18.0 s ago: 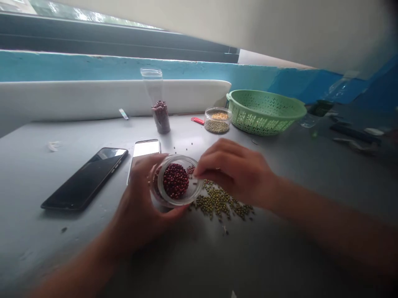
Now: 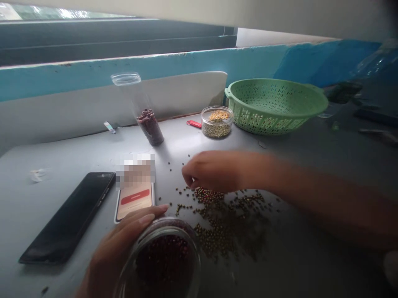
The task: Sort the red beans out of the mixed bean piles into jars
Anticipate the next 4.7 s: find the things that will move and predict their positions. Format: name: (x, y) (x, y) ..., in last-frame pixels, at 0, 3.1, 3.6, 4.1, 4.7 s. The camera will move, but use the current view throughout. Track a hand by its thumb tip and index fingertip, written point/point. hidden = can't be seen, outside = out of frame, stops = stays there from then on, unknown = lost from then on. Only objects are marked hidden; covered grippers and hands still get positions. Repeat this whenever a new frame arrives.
wide clear jar of red beans: (162, 261) (219, 224) (197, 226) (174, 228) (194, 236)
left hand: (160, 278)/(150, 215) (227, 236)/(198, 192) unknown
right hand: (196, 185)/(193, 189) (273, 211)/(261, 203) (241, 171)/(238, 171) (234, 173)/(234, 175) (238, 163)/(237, 164)

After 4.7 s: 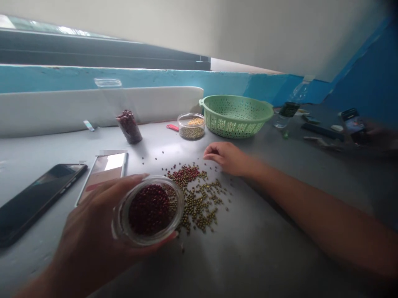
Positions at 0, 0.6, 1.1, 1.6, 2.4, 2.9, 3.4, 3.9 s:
wide clear jar of red beans: (149, 210) (147, 214) (147, 219) (150, 218) (71, 169) (79, 167) (80, 166) (83, 166)
left hand: (163, 222)/(144, 181) (164, 229)/(143, 181) (163, 235)/(144, 183) (162, 232)/(143, 183) (112, 181)/(55, 148) (110, 178)/(56, 146) (108, 174)/(58, 148) (109, 177)/(62, 147)
right hand: (204, 158)/(204, 161) (206, 161)/(207, 163) (215, 151)/(217, 151) (205, 151)/(204, 150) (136, 155)/(132, 141) (151, 202)/(144, 186) (150, 192)/(154, 179) (127, 222)/(134, 204)

